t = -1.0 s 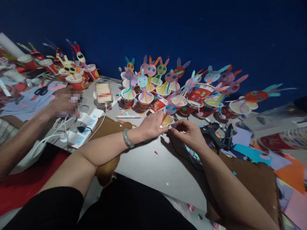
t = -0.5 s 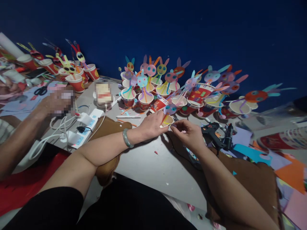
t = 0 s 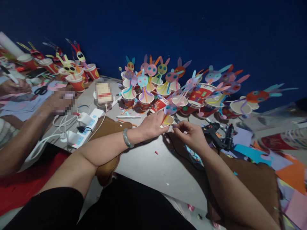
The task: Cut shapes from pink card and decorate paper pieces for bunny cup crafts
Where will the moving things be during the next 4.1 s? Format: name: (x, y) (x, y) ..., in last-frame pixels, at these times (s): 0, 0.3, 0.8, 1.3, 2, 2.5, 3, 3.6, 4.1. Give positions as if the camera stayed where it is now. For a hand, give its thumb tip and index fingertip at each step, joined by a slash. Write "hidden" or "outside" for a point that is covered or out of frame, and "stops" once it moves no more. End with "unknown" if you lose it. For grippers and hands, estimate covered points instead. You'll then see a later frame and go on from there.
red paper cup with blue-faced bunny: (167, 121) (167, 121) (167, 121) (167, 121) (167, 121) (167, 121) (167, 122) (166, 121) (170, 113)
left hand: (168, 126)/(164, 119) (168, 125)/(163, 119) (170, 125)/(164, 119) (168, 125)/(164, 118) (169, 126)/(163, 118) (170, 126)/(164, 117) (170, 129)/(164, 111) (171, 131)/(163, 108) (179, 125)/(173, 130)
right hand: (174, 128)/(176, 131) (175, 129)/(178, 132) (172, 126)/(175, 131) (171, 123)/(175, 130) (172, 123)/(175, 128) (176, 126)/(178, 130) (174, 149)/(172, 150) (172, 148)/(171, 150) (194, 134)/(195, 137)

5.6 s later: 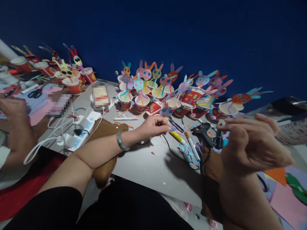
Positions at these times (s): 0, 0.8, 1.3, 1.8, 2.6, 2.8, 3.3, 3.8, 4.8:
yellow glue pen: (177, 136) (174, 134) (192, 129) (186, 133) (217, 148) (205, 150) (194, 148) stops
small purple paper circle: (173, 128) (171, 126) (176, 134) (176, 137) (177, 142) (177, 140) (177, 141) (175, 139) (174, 137)
left hand: (177, 128)/(168, 129) (174, 125)/(166, 127) (177, 134)/(173, 135) (174, 146)/(174, 147) (179, 143)/(174, 144) (178, 141)/(174, 143) (176, 142)/(174, 144) (176, 139)/(173, 141) (174, 137)/(171, 139)

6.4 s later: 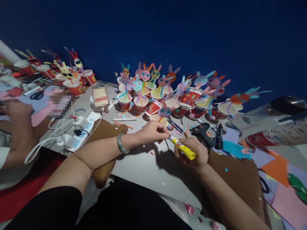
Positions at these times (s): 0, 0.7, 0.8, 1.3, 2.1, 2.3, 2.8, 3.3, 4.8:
yellow glue pen: (184, 148) (186, 143) (185, 148) (169, 141) (165, 147) stops
small purple paper circle: (171, 137) (170, 134) (170, 135) (161, 116) (152, 117) hidden hidden hidden (145, 115)
left hand: (168, 136)/(169, 137) (169, 135)/(166, 137) (169, 136)/(167, 137) (159, 116)/(156, 118) (152, 119)/(149, 119) (153, 124)/(151, 125) (154, 128)/(151, 131) (153, 126)/(151, 124) (144, 115)/(143, 115)
right hand: (175, 143)/(178, 141) (177, 141)/(181, 139) (175, 143)/(179, 141) (173, 137)/(172, 137) (169, 136)/(169, 137) (162, 128)/(162, 126) (155, 128)/(155, 129) (155, 126)/(158, 130) (170, 124)/(176, 118)

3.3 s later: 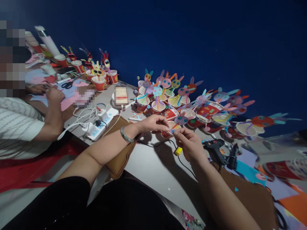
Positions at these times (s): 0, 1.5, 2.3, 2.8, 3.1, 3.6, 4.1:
left hand: (172, 130)/(168, 128) (161, 119)/(159, 119) (163, 121)/(161, 121) (164, 122)/(161, 121) (164, 122)/(161, 121) (165, 123)/(162, 121) (164, 123)/(162, 117)
right hand: (173, 130)/(174, 136) (186, 133)/(192, 127) (169, 137)/(183, 120) (170, 135)/(182, 121) stops

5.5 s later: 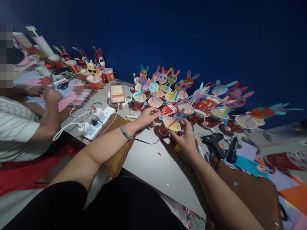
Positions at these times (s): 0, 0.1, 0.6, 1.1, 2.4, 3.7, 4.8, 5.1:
red paper cup with blue-faced bunny: (170, 126) (170, 126) (169, 126) (169, 126) (169, 126) (171, 126) (202, 117) (196, 118)
left hand: (161, 114)/(160, 113) (161, 115)/(159, 112) (160, 120)/(160, 113) (161, 119)/(161, 114) (160, 119)/(161, 114) (160, 107)/(159, 110) (172, 111)/(174, 110) (167, 109)/(167, 110)
right hand: (168, 130)/(178, 117) (168, 129)/(178, 117) (168, 130)/(178, 117) (168, 130)/(178, 117) (167, 131)/(177, 117) (170, 130)/(181, 116) (198, 121)/(215, 110) (192, 121)/(209, 111)

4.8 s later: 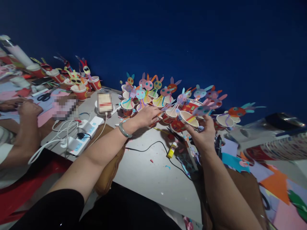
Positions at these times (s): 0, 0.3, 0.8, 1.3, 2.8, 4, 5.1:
red paper cup with blue-faced bunny: (186, 121) (182, 122) (177, 134) (169, 139) (174, 125) (174, 124) (171, 122)
left hand: (159, 117)/(161, 115) (154, 115)/(155, 116) (154, 116)/(155, 117) (154, 116)/(156, 117) (156, 117)/(156, 117) (158, 115)/(154, 116) (161, 108)/(163, 105)
right hand: (184, 125)/(197, 113) (178, 125)/(192, 114) (184, 133)/(181, 123) (173, 139)/(170, 127) (173, 129)/(180, 118) (177, 126)/(188, 116) (169, 111)/(175, 98)

